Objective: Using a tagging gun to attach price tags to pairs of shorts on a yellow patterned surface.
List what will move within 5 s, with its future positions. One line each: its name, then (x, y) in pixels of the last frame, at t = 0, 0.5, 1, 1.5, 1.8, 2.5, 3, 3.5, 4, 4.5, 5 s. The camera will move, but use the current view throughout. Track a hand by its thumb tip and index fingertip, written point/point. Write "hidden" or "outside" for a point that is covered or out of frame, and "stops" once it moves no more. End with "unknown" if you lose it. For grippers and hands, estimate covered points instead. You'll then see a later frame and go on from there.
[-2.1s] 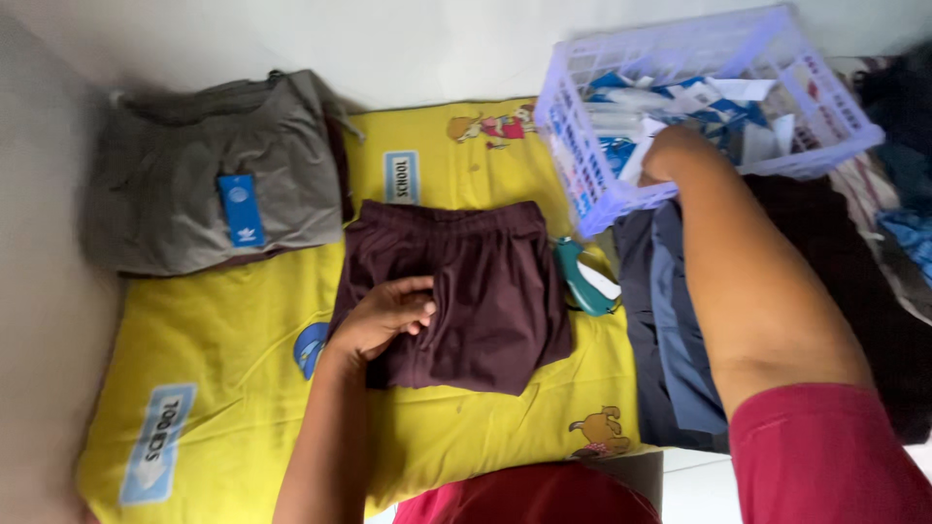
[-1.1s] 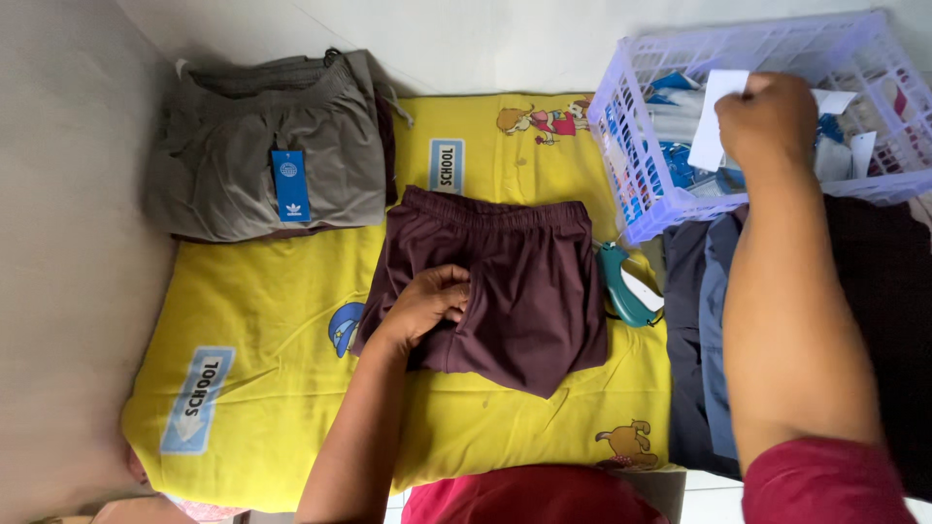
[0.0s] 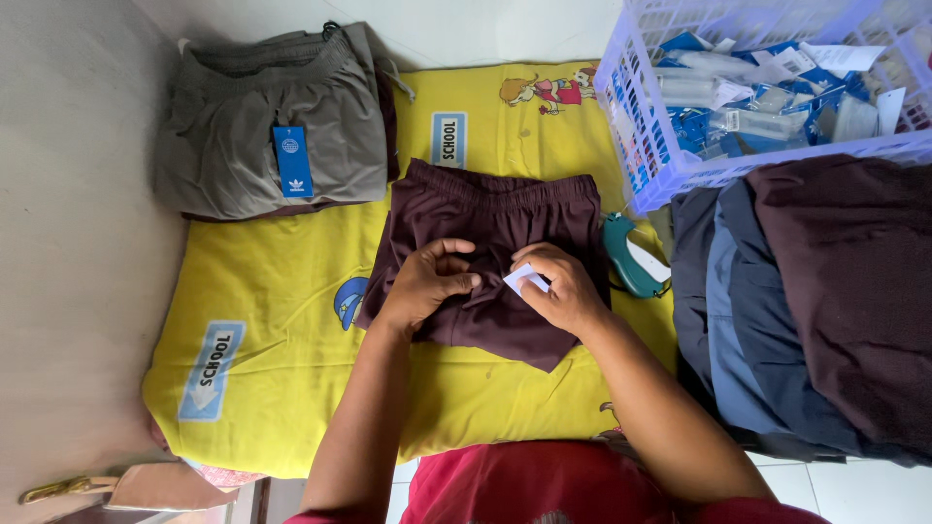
white paper tag: (526, 281) (513, 285) (508, 283) (483, 284) (488, 287) (488, 291) stops
teal tagging gun: (633, 258) (633, 258) (633, 258) (633, 258) (633, 258) (633, 258) (626, 248) (624, 273) (502, 299) stops
left hand: (482, 284)/(471, 251) (477, 280)/(464, 245) (478, 287)/(467, 247) (462, 280)/(451, 236) (460, 267)/(453, 238) (466, 275)/(453, 236) (462, 277)/(451, 234) (461, 276)/(444, 234) (462, 275)/(437, 230) (462, 274)/(430, 228) (464, 274)/(419, 224)
right hand: (523, 279)/(516, 275) (506, 269)/(498, 263) (508, 265)/(500, 269) (488, 296)/(486, 297) (493, 302)/(489, 302) (506, 305)/(488, 307) (619, 288)/(629, 234) (620, 314)/(637, 231) (512, 305)/(488, 264) (510, 298)/(484, 265) (508, 297)/(482, 262)

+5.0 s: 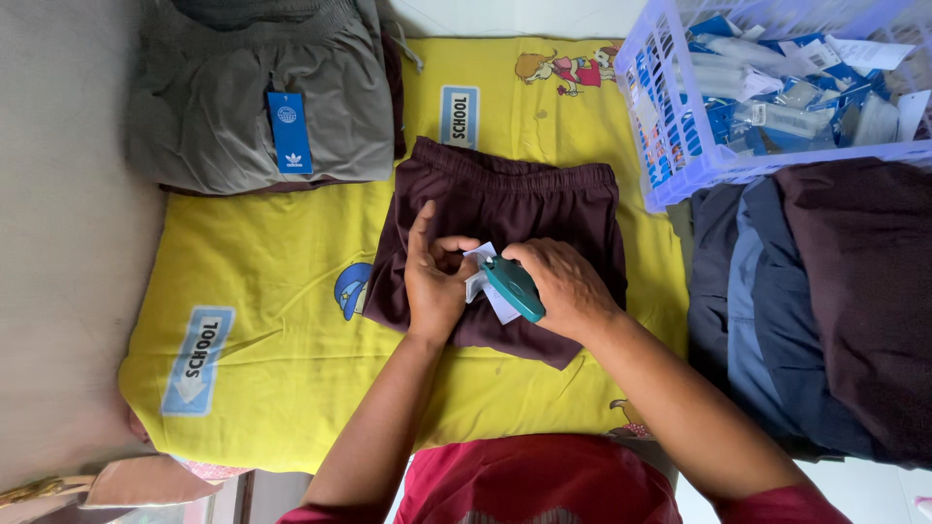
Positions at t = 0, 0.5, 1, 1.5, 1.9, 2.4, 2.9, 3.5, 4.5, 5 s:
maroon shorts: (502, 240) (500, 236) (500, 238) (499, 239) (500, 241) (501, 241) (499, 243) (504, 243) (429, 274) (299, 96)
white paper tag: (494, 284) (494, 287) (490, 277) (498, 293) (495, 297) (497, 299) (478, 278) (475, 271) (426, 292) (279, 125)
teal tagging gun: (513, 287) (508, 279) (512, 280) (514, 282) (516, 282) (519, 283) (582, 277) (628, 245) stops
left hand: (475, 259)/(429, 204) (474, 256)/(417, 198) (453, 242)/(414, 207) (486, 258)/(439, 195) (485, 256)/(444, 197) (487, 262)/(453, 202) (473, 260)/(439, 203) (439, 263)/(396, 237) (331, 273)/(313, 245) (105, 92)/(92, 70)
right hand: (522, 286)/(498, 249) (518, 280)/(498, 242) (513, 266)/(503, 236) (511, 268)/(505, 239) (515, 266)/(514, 253) (514, 271)/(522, 264) (591, 275)/(583, 244) (629, 282)/(671, 219) (497, 251)/(520, 197) (411, 41)/outside

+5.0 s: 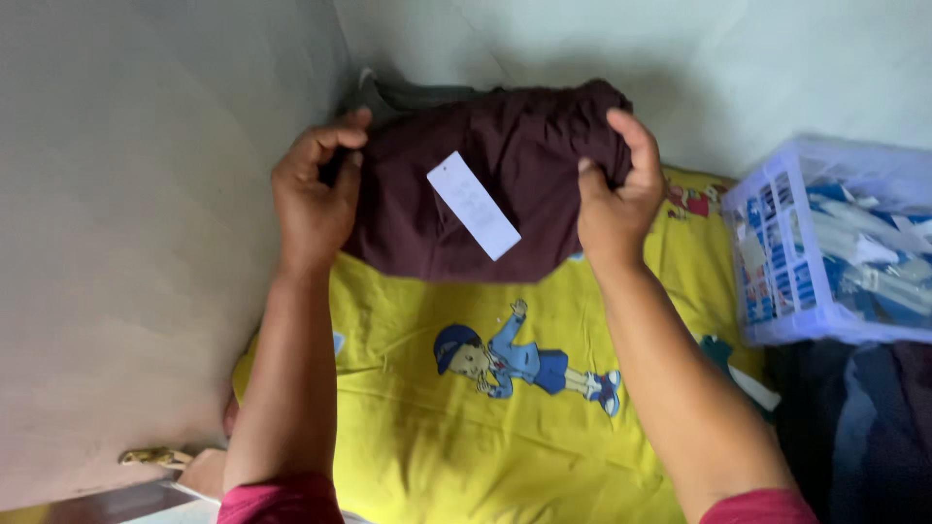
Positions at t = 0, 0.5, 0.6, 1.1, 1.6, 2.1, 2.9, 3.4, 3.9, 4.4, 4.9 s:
maroon shorts: (478, 182) (432, 155) (433, 155) (432, 164) stops
white paper tag: (473, 205) (402, 174) (399, 174) hidden hidden hidden hidden (395, 178) stops
maroon shorts: outside outside outside outside outside outside outside (749, 401) (663, 195) (592, 334) (582, 324)
left hand: (361, 157)/(367, 143) (346, 164)/(342, 143) (339, 151)/(342, 129) (433, 139)/(405, 113) (431, 143)/(424, 124) (863, 383)/(893, 395) outside (701, 317)/(740, 321) (579, 247)/(607, 242) (509, 385)/(533, 374) (529, 326)/(524, 314)
right hand: (586, 163)/(614, 115) (493, 177)/(530, 155) (493, 191)/(521, 167) (454, 165)/(483, 134) (529, 238)/(538, 207) (911, 453)/outside outside (811, 451)/(801, 438) (716, 305)/(692, 248) (625, 405)/(592, 363) (620, 404)/(591, 363)

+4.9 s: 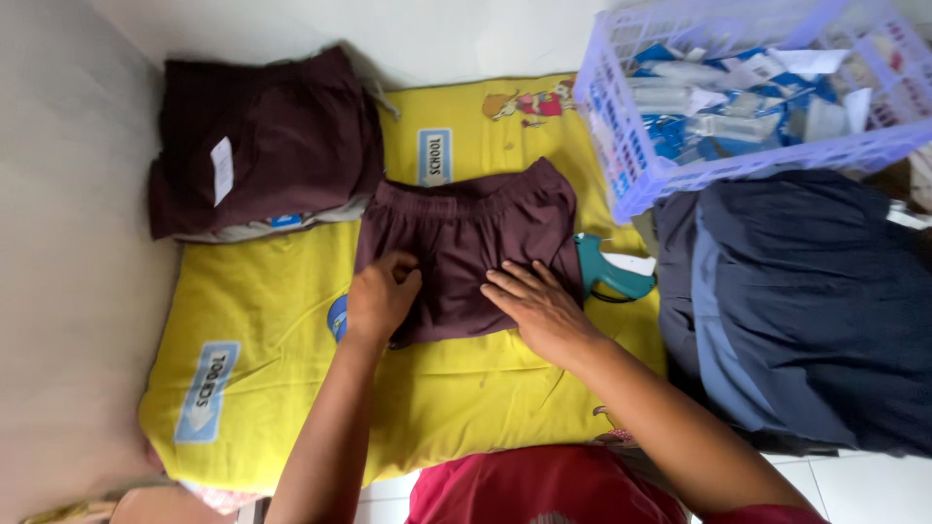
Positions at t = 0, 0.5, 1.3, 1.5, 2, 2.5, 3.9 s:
blue tag with white stripes: hidden hidden hidden hidden hidden (662, 127) (478, 260)
left hand: (419, 273)/(412, 263) (438, 275)/(433, 266) (441, 279)/(429, 280) (441, 275)/(432, 280) (443, 279)/(435, 278) (426, 264)/(429, 264) (439, 276)/(424, 247)
right hand: (523, 316)/(483, 288) (527, 322)/(487, 288) (696, 117)/(689, 112) (659, 164)/(655, 147) (653, 173)/(651, 163) (681, 105)/(668, 107) (485, 264)/(491, 255)

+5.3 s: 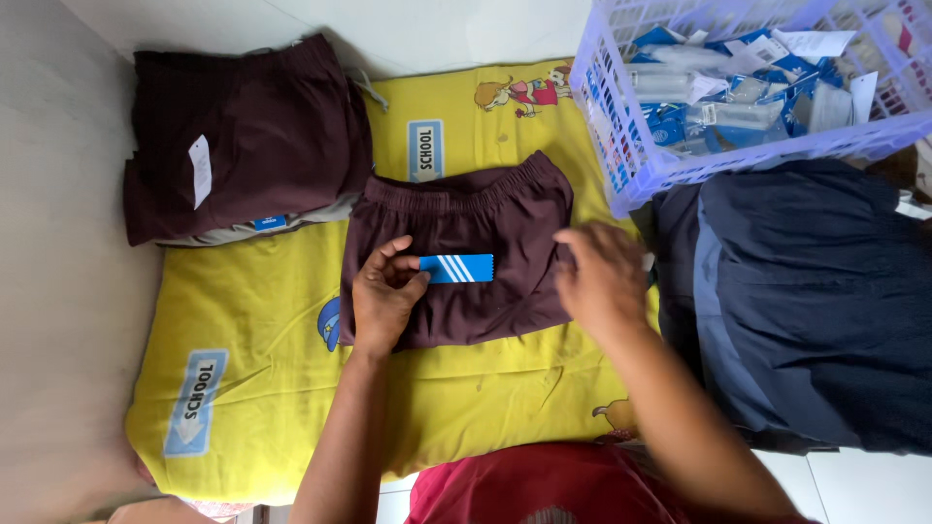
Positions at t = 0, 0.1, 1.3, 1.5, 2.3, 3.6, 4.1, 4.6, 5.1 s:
teal tagging gun: (586, 258) (585, 257) (467, 299) stops
left hand: (426, 280)/(410, 241) (427, 280)/(409, 239) (430, 287)/(391, 236) (429, 286)/(390, 235) (430, 290)/(394, 236) (437, 285)/(391, 232) (447, 299)/(407, 230) (447, 300)/(409, 233) (442, 302)/(397, 230)
right hand: (557, 264)/(555, 236) (586, 287)/(586, 240) (482, 286)/(465, 275) (481, 285)/(465, 273) (478, 286)/(461, 274) (461, 287)/(461, 270) (462, 293)/(464, 274) (465, 293)/(471, 279) (464, 288)/(465, 275)

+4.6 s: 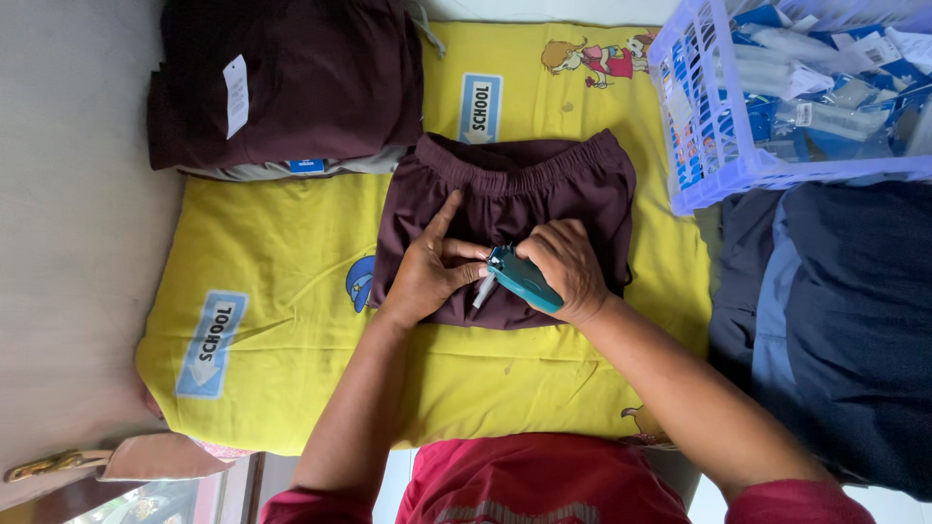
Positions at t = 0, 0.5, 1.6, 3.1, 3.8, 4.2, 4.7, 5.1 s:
teal tagging gun: (524, 279) (524, 275) (646, 231) (673, 265) stops
maroon shorts: (504, 230) (505, 227) (505, 221) (281, 17) (302, 80) stops
blue tag with white stripes: (498, 255) (498, 250) (507, 246) (266, 38) (256, 72) stops
left hand: (494, 274)/(460, 195) (488, 276)/(449, 190) (439, 237)/(412, 222) (137, 14)/outside (183, 14)/outside (285, 74)/(253, 44) (365, 90)/(359, 72) (760, 240)/(815, 231)
right hand: (511, 269)/(521, 255) (515, 265)/(518, 251) (620, 268)/(644, 252) outside (314, 74)/outside (326, 105)/(346, 54) (596, 212)/(592, 201) (788, 306)/(860, 265)

